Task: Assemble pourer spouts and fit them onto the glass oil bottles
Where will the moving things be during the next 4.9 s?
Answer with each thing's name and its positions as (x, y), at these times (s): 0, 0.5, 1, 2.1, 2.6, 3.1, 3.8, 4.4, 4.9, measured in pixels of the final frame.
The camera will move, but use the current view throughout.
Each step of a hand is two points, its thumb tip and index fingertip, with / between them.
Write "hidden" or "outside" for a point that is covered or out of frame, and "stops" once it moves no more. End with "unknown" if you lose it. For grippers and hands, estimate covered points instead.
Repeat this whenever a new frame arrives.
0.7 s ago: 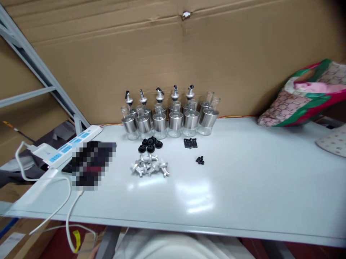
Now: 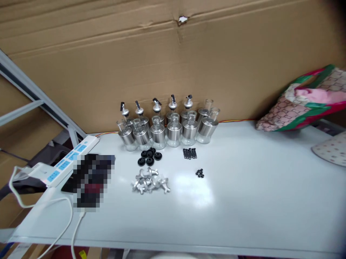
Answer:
silver pourer spout: hidden hidden (234, 225) (175, 180) (180, 193) (182, 193) (178, 176) stops
black spout lever: hidden hidden (238, 236) (178, 180) (182, 185) (185, 186) (205, 155) (196, 152) (194, 155)

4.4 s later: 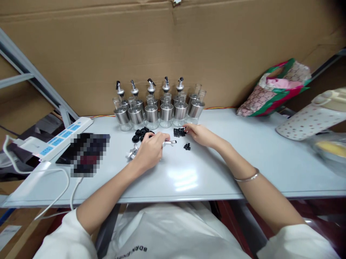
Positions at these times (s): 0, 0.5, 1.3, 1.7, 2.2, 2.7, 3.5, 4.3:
small black spout tip cap: (175, 142) (175, 141) (175, 141) (173, 140) hidden hidden (186, 140) (186, 142)
left hand: (155, 146)/(168, 141) (155, 145)/(168, 141) (158, 145)/(168, 141) (155, 148)/(165, 142) (169, 144)/(166, 143) stops
right hand: (190, 131)/(181, 128) (184, 134)/(177, 134) (181, 134)/(174, 133) (174, 142)/(171, 138) (181, 134)/(184, 147) (184, 138)/(194, 136) (190, 139)/(186, 142) (187, 141)/(192, 146)

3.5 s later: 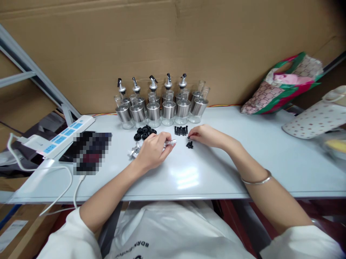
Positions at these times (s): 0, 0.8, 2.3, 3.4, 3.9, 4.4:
right hand: (193, 137)/(189, 140) (190, 139)/(195, 144) (194, 148)/(186, 145) (190, 150)/(183, 150) (193, 150)/(182, 143) (190, 150)/(182, 144)

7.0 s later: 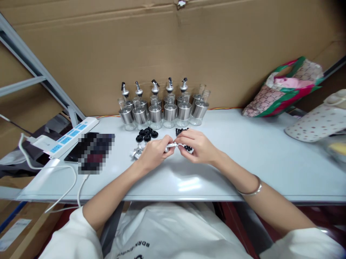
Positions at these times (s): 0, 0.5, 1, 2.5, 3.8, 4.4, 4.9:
silver pourer spout: (171, 145) (172, 149) (170, 148) (183, 131) hidden hidden hidden
left hand: (171, 146)/(170, 145) (163, 150)/(171, 144) (160, 149)/(173, 139) (127, 135)/(133, 131) (154, 162)/(155, 149) (161, 168)/(163, 153) (171, 179)/(179, 171)
right hand: (179, 147)/(175, 147) (171, 152)/(172, 151) (172, 150)/(174, 149) (186, 133)/(186, 136) (145, 165)/(147, 141) (176, 94)/(183, 75) (178, 81)/(182, 86)

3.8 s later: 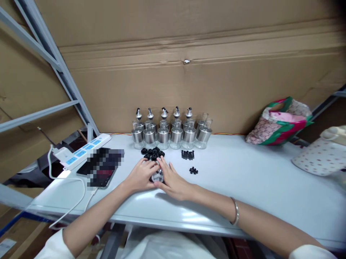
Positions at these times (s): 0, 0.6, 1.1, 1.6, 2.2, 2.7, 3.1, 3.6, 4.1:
glass oil bottle with steel sleeve: (188, 127) (188, 127) (188, 126) (206, 110) (187, 194) (188, 197) (186, 191) (185, 189) (196, 172)
silver pourer spout: (189, 114) (189, 114) (190, 112) (243, 81) (183, 159) (183, 156) (196, 149) (188, 150) (211, 137)
black spout lever: (190, 109) (190, 109) (191, 107) (260, 70) (183, 151) (182, 148) (199, 141) (186, 142) (210, 125)
left hand: (160, 182)/(162, 169) (167, 189)/(170, 173) (178, 202)/(185, 194) (198, 201)/(191, 168) (192, 229)/(199, 206) (195, 233)/(201, 209) (190, 223)/(198, 204) (188, 220)/(195, 201) (191, 201)/(198, 187)
right hand: (153, 183)/(155, 160) (184, 121)/(189, 107) (185, 109)/(188, 112) (234, 85)/(232, 72) (186, 163)/(176, 162) (190, 154)/(178, 158) (206, 153)/(194, 152) (191, 159)/(185, 149) (213, 145)/(208, 133)

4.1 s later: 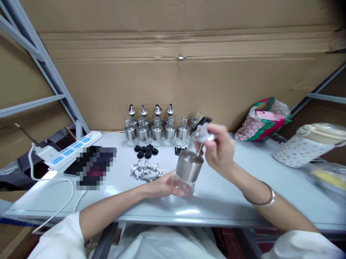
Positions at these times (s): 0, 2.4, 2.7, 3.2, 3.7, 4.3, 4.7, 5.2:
glass oil bottle with steel sleeve: (189, 168) (181, 124) stops
silver pourer spout: (203, 134) (201, 130) (177, 165) (175, 171) (177, 177) (175, 179) (176, 179) (178, 185)
black spout lever: (203, 122) (202, 123) (174, 158) (177, 165) (178, 174) (178, 174) (177, 172) (183, 173)
left hand: (184, 196)/(190, 183) (181, 189)/(188, 178) (177, 171)/(180, 174) (181, 173)/(176, 183) (184, 181)/(182, 184) (185, 186)/(180, 184) (186, 187)/(179, 192) (191, 197)/(181, 195)
right hand: (205, 142)/(200, 130) (211, 129)/(200, 134) (181, 165)/(177, 167) (180, 170)/(175, 164) (181, 171)/(173, 168) (180, 181)/(176, 170) (176, 176)/(178, 174) (188, 174)/(182, 180)

